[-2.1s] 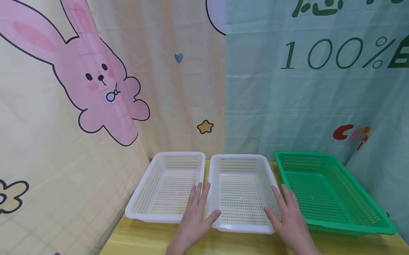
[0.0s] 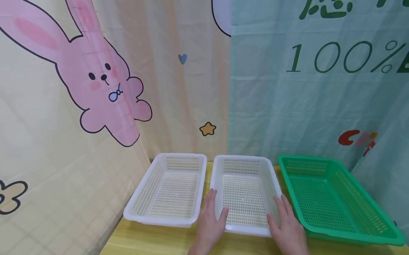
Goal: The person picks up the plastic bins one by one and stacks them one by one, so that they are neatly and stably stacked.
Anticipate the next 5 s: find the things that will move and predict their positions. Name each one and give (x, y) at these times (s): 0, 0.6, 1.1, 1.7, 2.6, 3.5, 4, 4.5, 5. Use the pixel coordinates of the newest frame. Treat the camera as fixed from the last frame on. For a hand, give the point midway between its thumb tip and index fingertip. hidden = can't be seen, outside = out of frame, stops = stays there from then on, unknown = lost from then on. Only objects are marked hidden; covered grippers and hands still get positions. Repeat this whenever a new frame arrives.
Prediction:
left hand: (221, 200) (222, 199) (222, 200) (197, 197) (155, 200) (134, 203) (133, 205) (132, 207) (127, 208)
right hand: (270, 205) (270, 203) (260, 203) (231, 202) (190, 208) (184, 209) (188, 207) (187, 208) (184, 208)

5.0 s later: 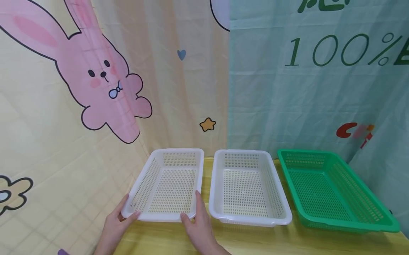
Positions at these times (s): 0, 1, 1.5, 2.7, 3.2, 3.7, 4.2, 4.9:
white perforated plastic basket: (169, 184) (165, 180) (166, 177) (178, 169) (185, 168) (193, 167) (204, 165) (217, 164)
left hand: (131, 204) (125, 201) (124, 200) (136, 194) (142, 192) (152, 189) (166, 188) (182, 186)
right hand: (187, 202) (186, 200) (188, 198) (204, 192) (210, 190) (219, 187) (234, 184) (253, 182)

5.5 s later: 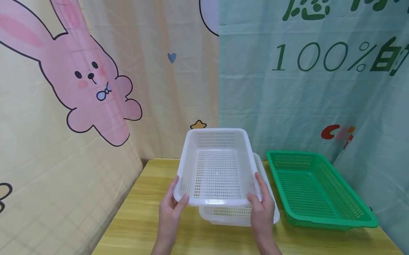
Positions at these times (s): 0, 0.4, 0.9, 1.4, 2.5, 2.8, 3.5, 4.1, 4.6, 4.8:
white perforated plastic basket: (217, 167) (223, 168) (229, 169) (233, 173) (235, 178) (235, 179) (234, 181) (232, 182) stops
left hand: (181, 186) (186, 187) (193, 188) (198, 191) (201, 193) (201, 194) (201, 195) (199, 197) stops
right hand: (253, 183) (259, 184) (266, 185) (269, 188) (270, 192) (269, 193) (268, 195) (265, 195) stops

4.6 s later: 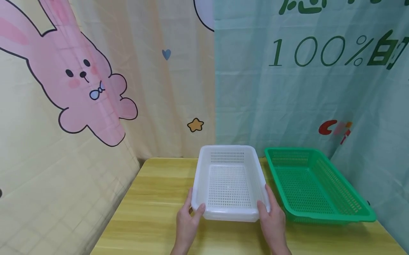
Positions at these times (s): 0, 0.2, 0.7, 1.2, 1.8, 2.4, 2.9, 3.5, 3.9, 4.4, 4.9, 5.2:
left hand: (196, 197) (197, 198) (197, 200) (193, 196) (210, 197) (230, 194) (255, 192) (292, 202) (294, 204) (293, 202) (291, 199) (291, 199)
right hand: (263, 193) (261, 194) (261, 195) (260, 195) (268, 193) (293, 188) (317, 189) (353, 192) (368, 201) (364, 202) stops

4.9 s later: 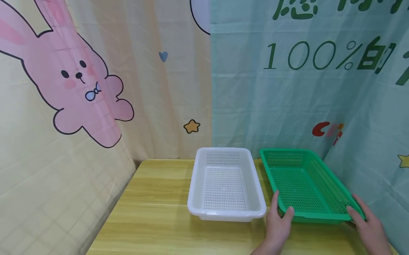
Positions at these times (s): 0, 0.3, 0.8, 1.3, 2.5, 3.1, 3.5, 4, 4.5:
green perforated plastic basket: (303, 184) (304, 184) (305, 185) (307, 185) (314, 183) (315, 182) (315, 180) (310, 176) (305, 175)
left hand: (285, 198) (285, 199) (285, 201) (287, 201) (288, 201) (287, 200) (285, 198) (279, 194) (275, 192)
right hand: (355, 198) (355, 200) (357, 203) (364, 204) (372, 200) (376, 200) (375, 199) (372, 197) (364, 195)

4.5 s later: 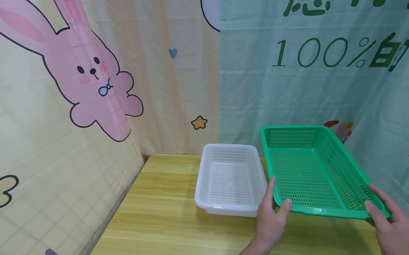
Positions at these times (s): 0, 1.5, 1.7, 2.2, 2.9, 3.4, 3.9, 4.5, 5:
green perforated plastic basket: (313, 171) (301, 167) (300, 167) (292, 164) (279, 162) (272, 162) (261, 161) (251, 162) (245, 161)
left hand: (282, 188) (269, 185) (267, 184) (260, 181) (247, 178) (239, 177) (229, 177) (218, 179) (212, 178)
right hand: (373, 193) (359, 190) (355, 190) (343, 187) (326, 185) (316, 183) (303, 181) (291, 179) (284, 178)

